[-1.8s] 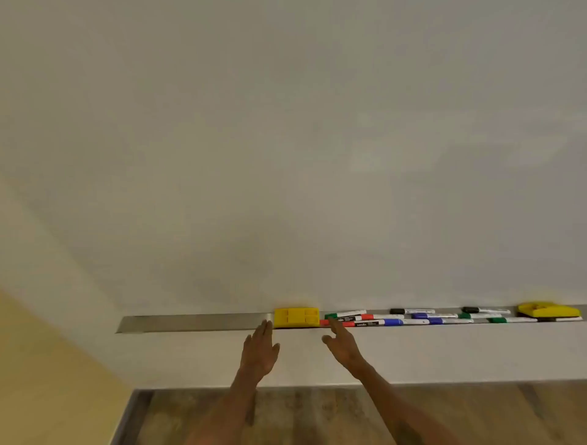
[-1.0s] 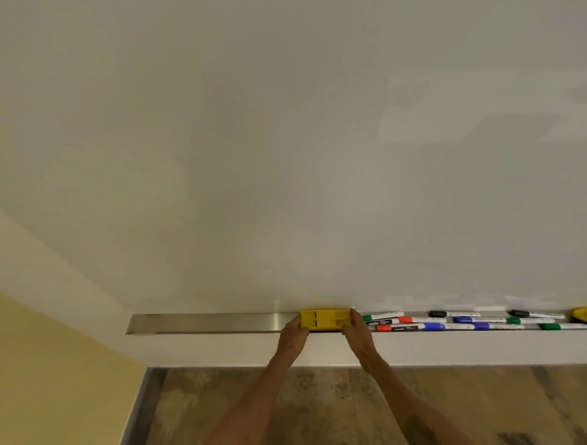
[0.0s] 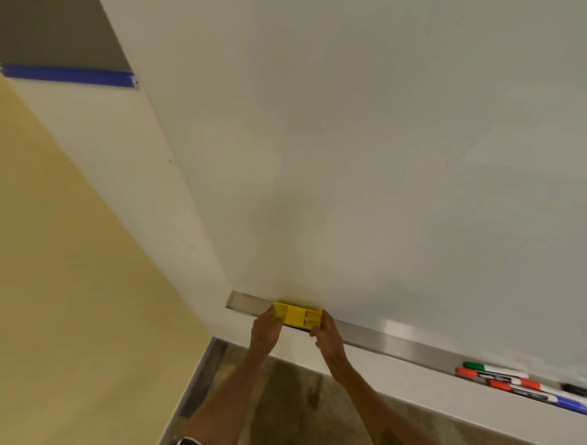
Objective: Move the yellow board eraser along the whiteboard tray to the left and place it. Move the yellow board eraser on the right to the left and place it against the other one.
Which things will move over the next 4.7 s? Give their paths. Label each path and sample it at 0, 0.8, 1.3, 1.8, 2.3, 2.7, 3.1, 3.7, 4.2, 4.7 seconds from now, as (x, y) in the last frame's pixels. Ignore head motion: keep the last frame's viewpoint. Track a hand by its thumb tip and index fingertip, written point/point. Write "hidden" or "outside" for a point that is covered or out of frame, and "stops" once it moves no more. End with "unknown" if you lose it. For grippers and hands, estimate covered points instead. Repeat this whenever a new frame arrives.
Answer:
yellow board eraser: (297, 317) (280, 312) (275, 310) stops
left hand: (280, 311)/(281, 311) (262, 309)/(256, 299) (318, 327)/(308, 315) (412, 373)/(391, 349) (485, 412)/(459, 377) outside/(554, 440) outside outside outside outside
right hand: (312, 329)/(311, 321) (292, 325)/(300, 308) (350, 348)/(358, 324) (438, 392)/(438, 358) (523, 432)/(524, 394) outside outside outside outside outside

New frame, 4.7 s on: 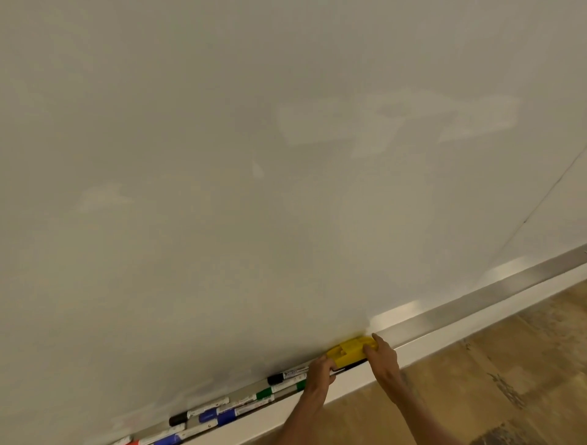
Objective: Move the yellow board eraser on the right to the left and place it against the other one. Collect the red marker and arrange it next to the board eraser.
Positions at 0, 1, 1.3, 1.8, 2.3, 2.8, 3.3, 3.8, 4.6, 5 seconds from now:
yellow board eraser: (350, 351) (252, 405) (183, 443) outside outside outside outside outside outside outside
left hand: (334, 369)/(338, 365) outside/(214, 427) outside outside outside outside outside outside outside outside
right hand: (368, 347)/(373, 337) (255, 426)/(271, 405) outside outside outside outside outside outside outside outside

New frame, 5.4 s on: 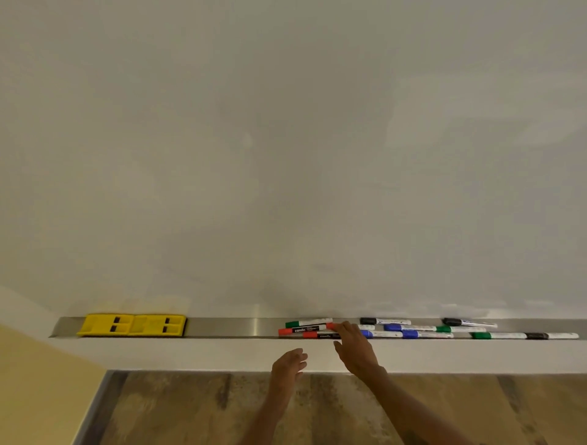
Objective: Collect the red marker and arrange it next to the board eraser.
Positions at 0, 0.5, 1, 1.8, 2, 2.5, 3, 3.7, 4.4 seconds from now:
red-capped marker: (324, 336) (323, 336) (280, 353) (283, 360) (289, 358) (294, 360) (293, 358) (271, 352) (233, 340)
red-capped marker: (302, 330) (302, 330) (302, 330) (291, 342) (292, 352) (295, 354) (295, 351) (273, 345) (235, 334)
red-capped marker: (349, 327) (349, 327) (349, 327) (349, 327) (349, 327) (347, 327) (340, 322) (275, 338) (237, 328)
left hand: (304, 355)/(303, 354) (308, 354)/(308, 354) (278, 345)/(286, 346) (279, 348)/(284, 349) (287, 345)/(293, 346) (288, 352)/(295, 350) (295, 349)/(297, 345) (273, 343)/(275, 342) (229, 332)/(234, 330)
right hand: (335, 339)/(332, 323) (337, 334)/(331, 322) (299, 345)/(293, 334) (299, 343)/(294, 336) (297, 350)/(290, 346) (348, 328)/(344, 317) (343, 330)/(335, 314) (277, 338)/(268, 335) (250, 334)/(248, 328)

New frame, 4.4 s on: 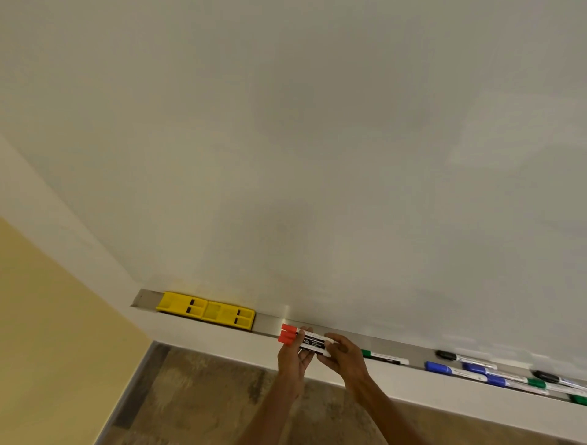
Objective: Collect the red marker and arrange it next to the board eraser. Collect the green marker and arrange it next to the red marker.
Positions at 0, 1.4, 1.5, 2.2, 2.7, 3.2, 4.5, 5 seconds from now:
red-capped marker: (303, 346) (274, 334) stops
red-capped marker: (305, 340) (275, 328) stops
red-capped marker: (306, 334) (277, 322) stops
green-capped marker: (384, 358) (384, 358) (384, 358) (380, 358) (394, 373) (427, 391) (451, 406) (457, 408)
left hand: (305, 338)/(307, 337) (264, 353)/(272, 353) (271, 355)/(279, 354) (350, 378)/(348, 378) (393, 372)/(394, 375) (432, 386)/(439, 388) (457, 397)/(454, 393) (462, 400)/(460, 395)
right hand: (327, 345)/(324, 339) (301, 323)/(298, 324) (309, 328)/(307, 326) (401, 366)/(395, 355) (419, 381)/(411, 372) (507, 394)/(499, 382) (569, 403)/(557, 379) (574, 400)/(557, 377)

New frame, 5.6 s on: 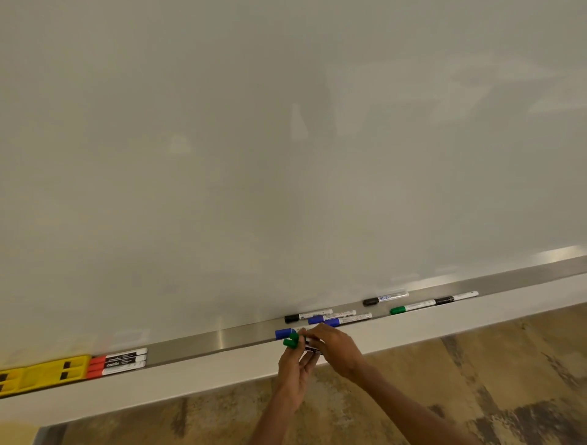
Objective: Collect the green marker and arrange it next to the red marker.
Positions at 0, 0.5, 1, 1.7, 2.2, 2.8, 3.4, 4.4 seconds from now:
green-capped marker: (305, 349) (314, 350) (310, 353) (305, 353) (264, 357) (213, 359) (184, 352) (167, 359)
green-capped marker: (308, 340) (315, 343) (311, 346) (305, 347) (266, 350) (214, 353) (185, 345) (168, 352)
green-capped marker: (412, 306) (412, 306) (411, 308) (367, 307) (270, 337) (216, 345) (189, 338) (170, 345)
left hand: (303, 340)/(306, 336) (309, 341)/(315, 335) (308, 342)/(311, 337) (304, 341)/(307, 336) (262, 348)/(265, 345) (201, 354)/(209, 349) (170, 357)/(178, 354) (149, 384)/(156, 381)
right hand: (311, 342)/(302, 331) (369, 321)/(365, 311) (414, 315)/(408, 302) (369, 311)/(363, 298) (268, 336)/(264, 336) (235, 344)/(235, 335) (200, 342)/(197, 338) (180, 341)/(179, 343)

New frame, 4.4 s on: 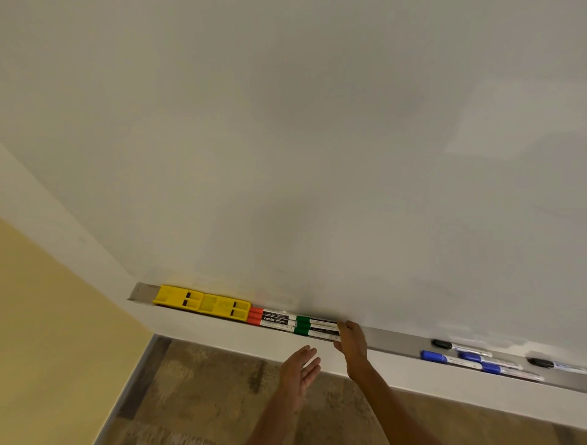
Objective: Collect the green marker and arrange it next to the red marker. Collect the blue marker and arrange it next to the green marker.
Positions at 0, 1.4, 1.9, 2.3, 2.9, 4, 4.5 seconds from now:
blue-capped marker: (450, 361) (450, 361) (449, 364) (450, 393) (455, 410) (472, 401) (453, 401)
blue-capped marker: (512, 373) (512, 373) (512, 373) (512, 373) (513, 375) (470, 392) (452, 393)
left hand: (312, 354)/(309, 352) (420, 388)/(412, 387) (441, 383)/(433, 381) (456, 384)/(458, 386) (457, 399)/(461, 398) (477, 391)/(476, 388) (457, 390)/(458, 387)
right hand: (341, 326)/(338, 326) (467, 374)/(459, 351) (471, 373)/(457, 357) (475, 404)/(466, 383) (536, 389)/(528, 370) (506, 398)/(494, 386) (524, 382)/(515, 369)

